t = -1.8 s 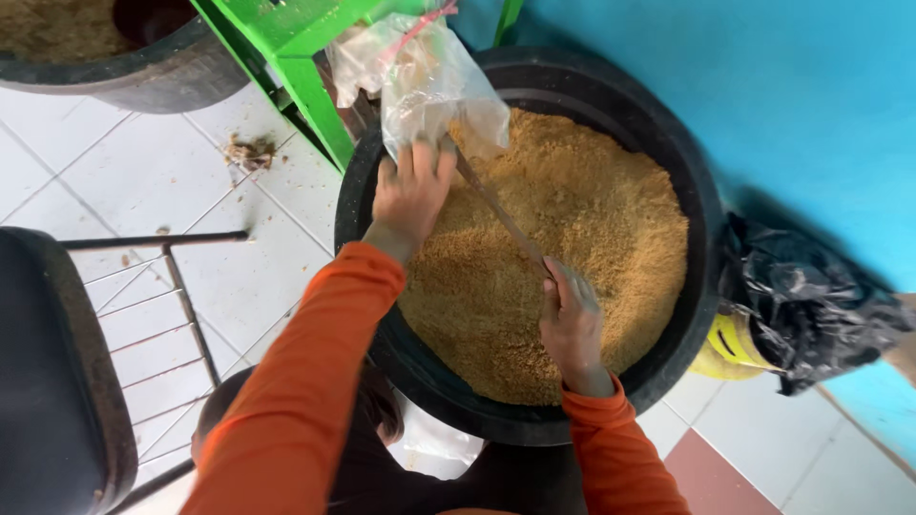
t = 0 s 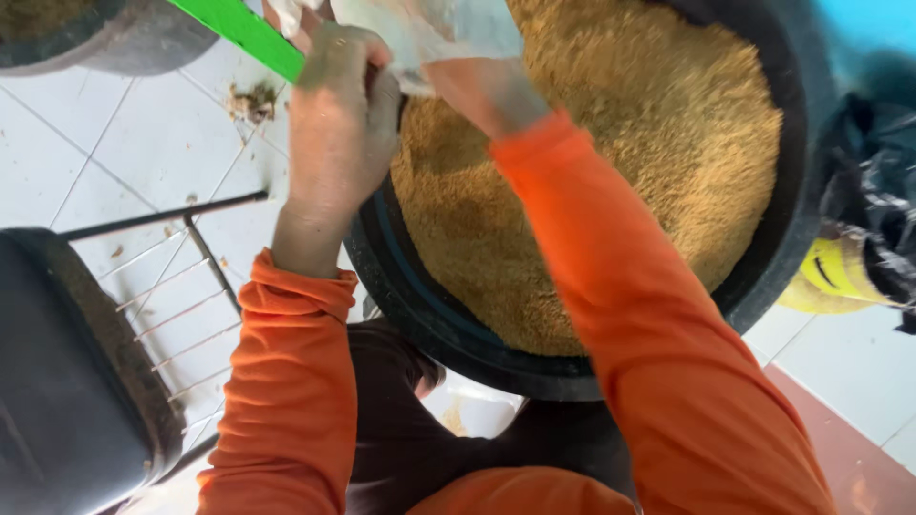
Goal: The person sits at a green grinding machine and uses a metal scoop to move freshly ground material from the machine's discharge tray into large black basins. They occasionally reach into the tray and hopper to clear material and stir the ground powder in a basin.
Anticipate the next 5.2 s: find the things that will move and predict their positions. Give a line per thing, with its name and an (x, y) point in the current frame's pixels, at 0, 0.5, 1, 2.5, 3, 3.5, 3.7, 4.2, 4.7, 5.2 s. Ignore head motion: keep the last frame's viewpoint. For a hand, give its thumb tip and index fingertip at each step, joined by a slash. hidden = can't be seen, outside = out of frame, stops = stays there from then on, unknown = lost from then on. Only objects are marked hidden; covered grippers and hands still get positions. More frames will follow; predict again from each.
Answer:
wooden spatula: hidden (476, 79) hidden hidden (507, 102) hidden hidden hidden (506, 101) hidden
clear plastic sleeve with red tie: (444, 29) outside outside outside outside outside outside outside outside (425, 7)
left hand: (390, 71)/(373, 71) (435, 91)/(428, 82) (430, 111)/(422, 102) (439, 121)/(439, 100) (447, 113)/(446, 93) (452, 111)/(450, 94) (450, 114)/(449, 89) (451, 113)/(451, 88) (460, 110)/(456, 93) (436, 137)/(436, 111)
right hand: (392, 10)/outside (484, 113)/(483, 68) outside outside (538, 157)/(535, 119) outside (475, 91)/(481, 69) (491, 86)/(490, 66) (539, 166)/(538, 129) (415, 5)/outside

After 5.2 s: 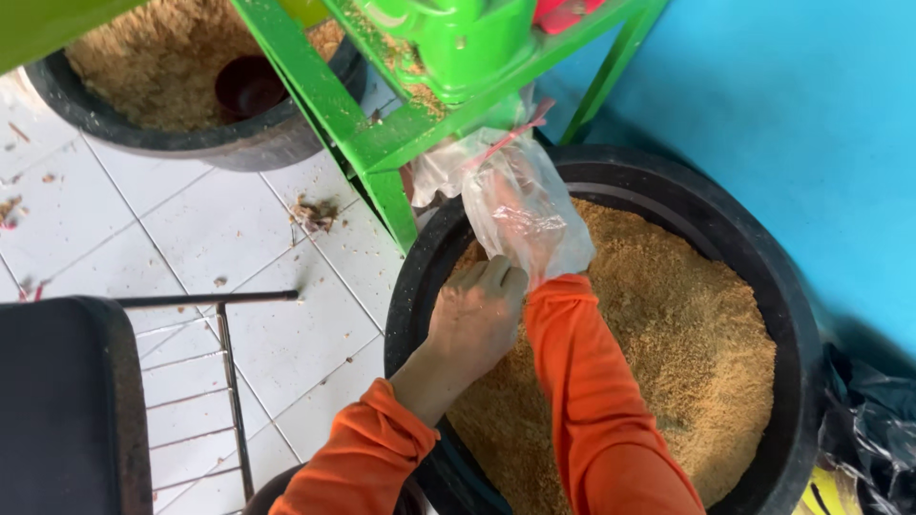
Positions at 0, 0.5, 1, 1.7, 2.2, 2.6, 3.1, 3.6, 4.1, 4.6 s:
wooden spatula: hidden hidden hidden hidden hidden hidden (546, 272) (549, 267) (583, 355) (598, 377)
left hand: (502, 302)/(510, 283) (507, 298)/(518, 286) (506, 297)/(515, 281) (513, 296)/(517, 284) (516, 295)/(519, 278) (512, 290)/(516, 280) (511, 285)/(511, 279) (514, 281)/(513, 270) (466, 200)/(460, 206) (438, 149)/(470, 134)
right hand: (491, 188)/(507, 157) (491, 188)/(507, 166) (488, 171)/(501, 157) (488, 177)/(501, 172) (507, 205)/(517, 208) (481, 157)/(490, 169) (572, 304)/(564, 310) (570, 295)/(560, 285) (628, 431)/(624, 416) (637, 463)/(649, 448)

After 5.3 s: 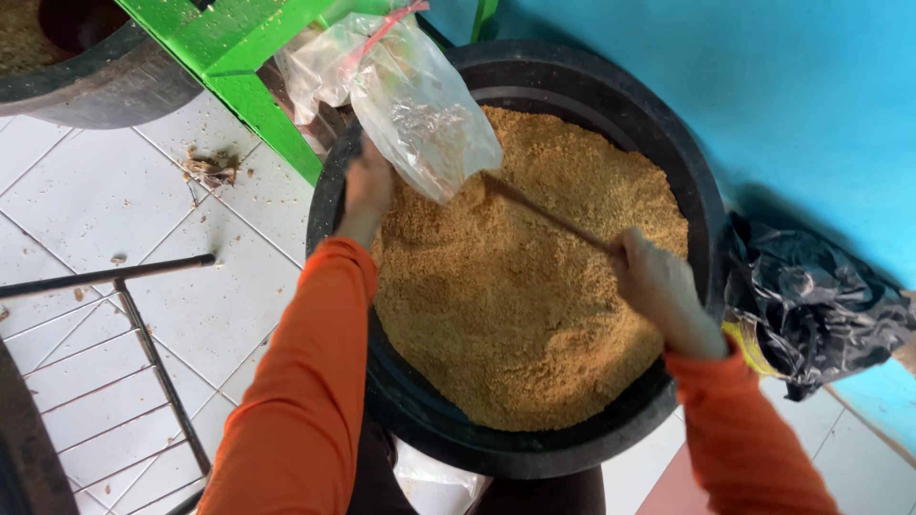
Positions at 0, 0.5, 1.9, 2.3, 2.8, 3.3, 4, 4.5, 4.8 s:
wooden spatula: (555, 220) (505, 189) (572, 162) (643, 272) (643, 314) (564, 366) (493, 183) (490, 314) (584, 343)
left hand: (371, 110)/(393, 126) (437, 161)/(423, 148) (471, 139)/(464, 133) (554, 222)/(534, 210) (558, 291)/(564, 254) (499, 286)/(484, 264) (376, 236)/(361, 229) (432, 250)/(442, 265) (465, 310)/(461, 286)
right hand: (611, 253)/(620, 251) (528, 212)/(518, 189) (606, 177)/(577, 160) (665, 299)/(660, 270) (670, 393)/(681, 367) (581, 415)/(582, 383) (512, 216)/(513, 199) (560, 361)/(534, 326) (627, 416)/(625, 387)

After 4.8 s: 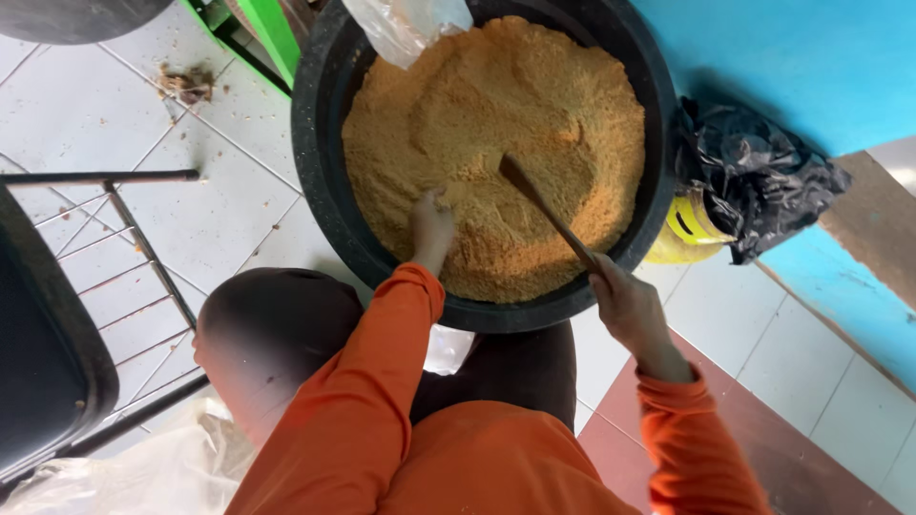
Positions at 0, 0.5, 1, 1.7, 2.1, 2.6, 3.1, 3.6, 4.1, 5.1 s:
wooden spatula: (554, 219) (564, 206) (566, 217) (585, 134) (547, 134) (490, 156) (555, 100) (581, 110) outside (678, 194)
left hand: (445, 205)/(440, 187) (485, 148)/(492, 135) (505, 215)/(490, 186) (508, 208)/(490, 182) (432, 102)/(463, 133) (435, 99)/(487, 136) (434, 116)/(466, 128) (431, 128)/(406, 59) (193, 234)/(146, 153) (125, 420)/(99, 351)
right hand: (593, 278)/(591, 254) (583, 287)/(587, 261) (581, 289)/(591, 266) (605, 174)/(610, 154) (559, 222)/(566, 196) (525, 224)/(534, 195) (547, 206)/(556, 170) (581, 222)/(590, 187) (652, 55)/(650, 45) (647, 286)/(645, 292)

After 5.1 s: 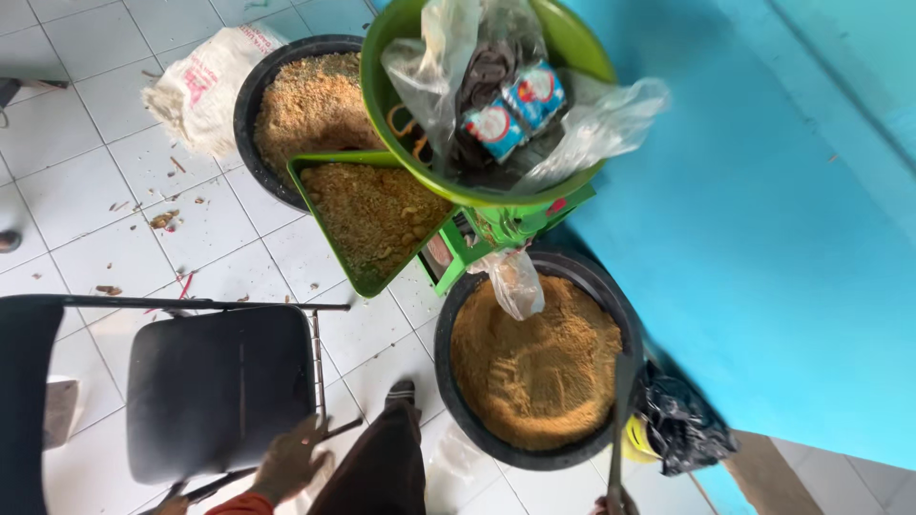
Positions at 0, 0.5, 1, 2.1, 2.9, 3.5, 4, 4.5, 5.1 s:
wooden spatula: (620, 426) (629, 447) (602, 449) (331, 246) (382, 245) (370, 258) (384, 264) (342, 235) (342, 235)
large crumpled clear plastic bag: (515, 122) (515, 122) (515, 122) (515, 122) (528, 125) (540, 124) (549, 121) (556, 137) (486, 92)
blue and white sachets: (515, 110) (515, 110) (515, 110) (515, 110) (515, 110) (515, 110) (515, 110) (541, 125) (560, 68)
dark crumpled cloth: (484, 83) (484, 83) (484, 83) (484, 83) (484, 83) (484, 83) (484, 83) (487, 144) (492, 131)
left hand: (334, 444)/(332, 405) (333, 230)/(323, 193) (369, 228)/(388, 186) (395, 57)/(403, 35) (442, 97)/(451, 100) (453, 105)/(496, 67) (459, 124)/(515, 62) (528, 158)/(572, 128) (554, 113)/(597, 50)
right hand: (594, 468)/(593, 471) (633, 514)/(644, 498) outside/(667, 514) (405, 331)/(416, 349) (403, 318)/(415, 337) (396, 315)/(409, 331) (391, 343)/(403, 350) (526, 283)/(585, 306) (497, 160)/(506, 147)

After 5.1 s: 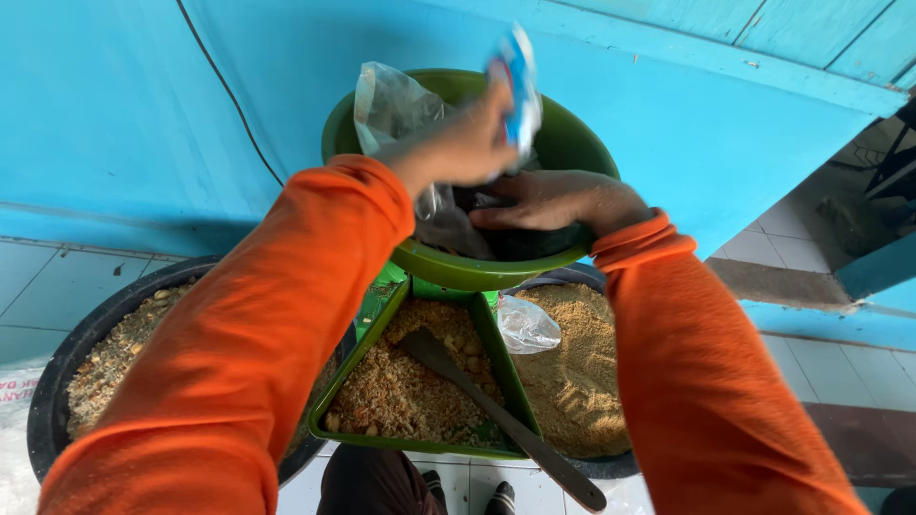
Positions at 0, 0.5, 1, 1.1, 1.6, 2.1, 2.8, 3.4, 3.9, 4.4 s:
wooden spatula: (498, 413) (498, 413) (498, 413) (498, 413) (498, 413) (486, 401) (464, 366) (496, 389) (462, 389) (464, 382)
large crumpled clear plastic bag: (437, 179) (440, 185) (436, 196) (429, 199) (452, 243) stops
blue and white sachets: (520, 97) (511, 164) (522, 175) (524, 180) (548, 207) stops
dark crumpled cloth: (479, 200) (466, 159) (470, 186) (468, 193) (497, 226) stops
left hand: (520, 143)/(501, 77) (478, 234)/(460, 142) (475, 235)/(437, 180) (470, 230)/(431, 178) (361, 239)/(349, 237) (404, 348)/(395, 334) (407, 362)/(387, 367) (397, 369)/(385, 363) (387, 366)/(383, 356) (385, 374)/(382, 361)
right hand: (486, 227)/(473, 213) (515, 220)/(505, 152) (502, 214)/(524, 220) (498, 227)/(530, 230) (604, 508)/(591, 413) (527, 431)/(562, 426) (495, 397)/(513, 397) (520, 404)/(539, 406) (486, 436)/(506, 434) (482, 418)/(501, 417)

